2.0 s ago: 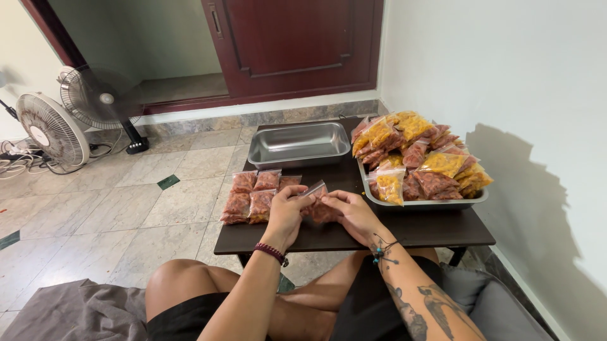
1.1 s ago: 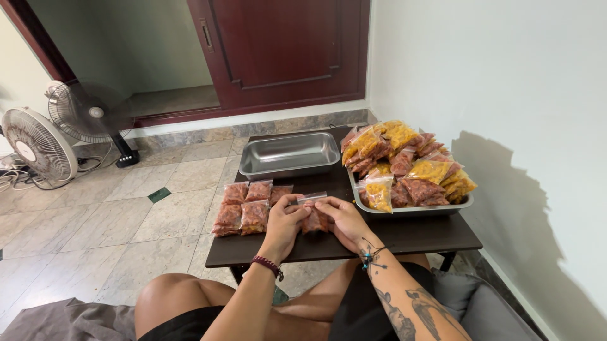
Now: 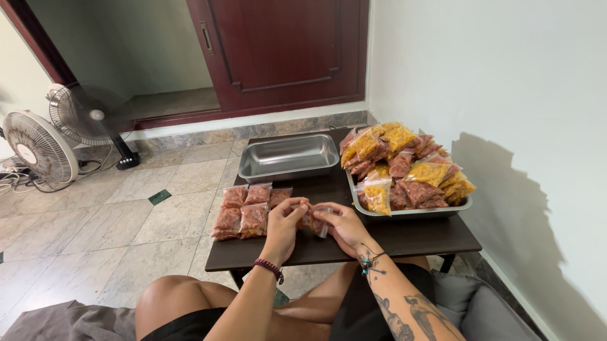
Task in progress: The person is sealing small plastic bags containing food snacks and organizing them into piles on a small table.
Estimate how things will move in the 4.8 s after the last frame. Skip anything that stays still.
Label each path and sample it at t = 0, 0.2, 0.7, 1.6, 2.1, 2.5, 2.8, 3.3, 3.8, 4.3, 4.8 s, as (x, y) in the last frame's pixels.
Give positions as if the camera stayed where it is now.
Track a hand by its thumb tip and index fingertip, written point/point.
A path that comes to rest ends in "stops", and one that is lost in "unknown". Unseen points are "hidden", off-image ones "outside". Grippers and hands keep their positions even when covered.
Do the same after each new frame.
small zip bag of red snacks: (314, 221) (312, 216) (314, 218) (319, 218) (311, 216) (305, 213) (306, 213) (308, 216) (311, 217) stops
left hand: (308, 206)/(308, 199) (311, 207)/(305, 193) (309, 210)/(300, 193) (313, 218)/(302, 191) (310, 215)/(303, 191) (308, 209)/(294, 186) (307, 205)/(298, 188) (308, 207)/(301, 191) (311, 208)/(304, 192) (312, 212)/(307, 195) (312, 209)/(305, 191)

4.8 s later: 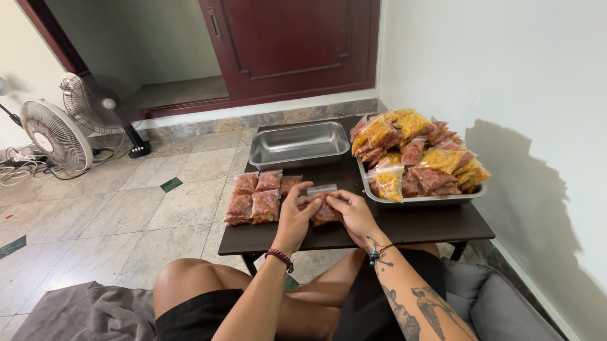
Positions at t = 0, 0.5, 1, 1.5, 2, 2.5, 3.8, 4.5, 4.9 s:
left hand: (321, 200)/(314, 182) (315, 200)/(307, 182) (315, 199)/(304, 181) (316, 198)/(312, 189) (310, 197)/(308, 188) (316, 197)/(313, 193) (316, 198)/(317, 200) (320, 202)/(317, 196) (320, 203)/(309, 182)

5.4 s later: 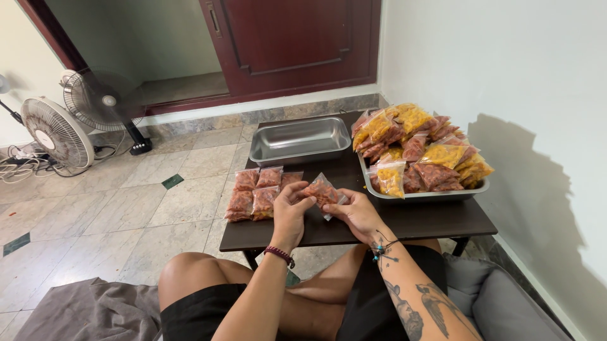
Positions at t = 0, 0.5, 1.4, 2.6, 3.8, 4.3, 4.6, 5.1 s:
small zip bag of red snacks: (322, 193) (327, 204) (327, 208) (318, 197) (295, 171) stops
left hand: (318, 199)/(307, 182) (319, 199)/(316, 183) (322, 195)/(323, 190) (326, 212)/(333, 207) (308, 186)/(299, 168) (302, 176)/(298, 173) (302, 179)/(298, 177) (319, 186)/(306, 164)
right hand: (319, 208)/(322, 195) (320, 199)/(320, 192) (323, 195)/(320, 194) (338, 192)/(339, 180) (340, 191)/(340, 179) (339, 192)/(339, 179) (338, 193)/(338, 180) (336, 195)/(335, 183)

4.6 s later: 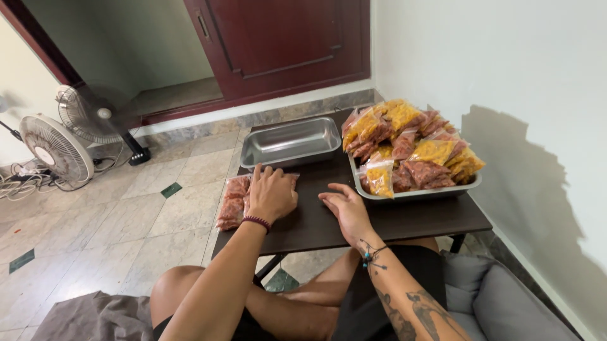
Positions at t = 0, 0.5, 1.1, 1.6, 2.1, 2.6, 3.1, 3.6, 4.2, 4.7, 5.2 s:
small zip bag of red snacks: (403, 145) (403, 145) (403, 145) (404, 136) (304, 177) (301, 190) (306, 194) (307, 204) stops
left hand: (293, 186)/(289, 184) (311, 191)/(297, 170) (319, 198)/(314, 185) (316, 199)/(315, 186) (288, 184)/(301, 186) (302, 198)/(293, 183) (305, 195)/(299, 182) (303, 200)/(301, 182) (311, 198)/(305, 181) (304, 194)/(303, 183) (306, 195)/(301, 179)
right hand: (329, 198)/(329, 185) (327, 201)/(325, 188) (356, 162)/(353, 158) (395, 135)/(400, 146) (311, 179)/(311, 165) (304, 193)/(303, 185) (308, 194)/(308, 188) (305, 199)/(306, 188) (311, 192)/(306, 185) (312, 192)/(307, 186) (303, 199)/(303, 185)

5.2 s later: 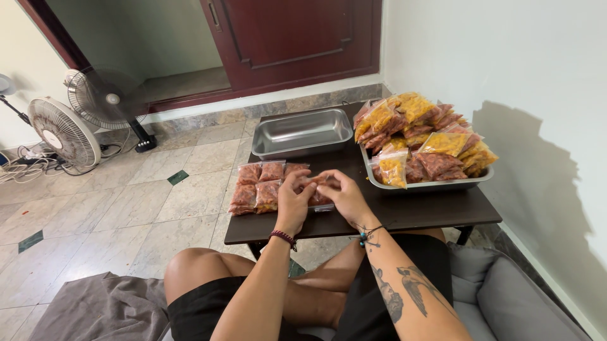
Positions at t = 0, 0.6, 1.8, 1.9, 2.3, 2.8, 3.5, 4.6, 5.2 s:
small zip bag of red snacks: (320, 193) (326, 183) (321, 189) (322, 189) (322, 187) (323, 184) (321, 191) (326, 187) (325, 178)
right hand: (315, 190)/(315, 176) (320, 192)/(324, 171) (324, 181)/(321, 180) (324, 180)/(321, 177) (324, 181)/(325, 170) (328, 184)/(326, 172) (328, 185)/(327, 172) (327, 180)/(327, 171) (318, 187)/(320, 172)

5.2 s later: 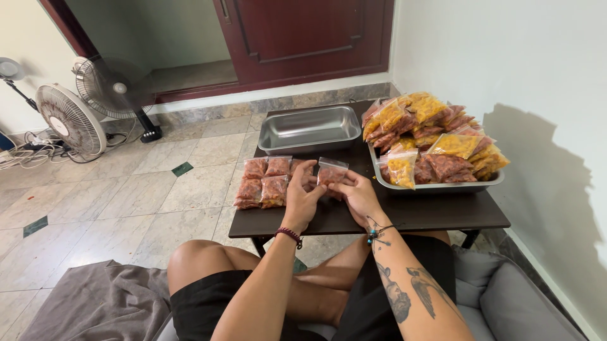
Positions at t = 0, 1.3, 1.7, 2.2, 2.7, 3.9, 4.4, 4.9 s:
small zip bag of red snacks: (332, 176) (329, 185) (331, 182) (333, 185) (324, 187) (326, 198) stops
left hand: (325, 188)/(318, 162) (327, 179)/(327, 176) (327, 182)/(324, 171) (322, 181)/(308, 160) (322, 181)/(314, 173) (323, 178)/(320, 176) (323, 181)/(318, 170) (323, 186)/(319, 169)
right hand: (324, 185)/(327, 170) (327, 177)/(326, 174) (330, 180)/(331, 173) (324, 181)/(326, 175) (327, 178)/(324, 174) (329, 183)/(328, 186) (328, 185)/(326, 180) (329, 187)/(329, 177)

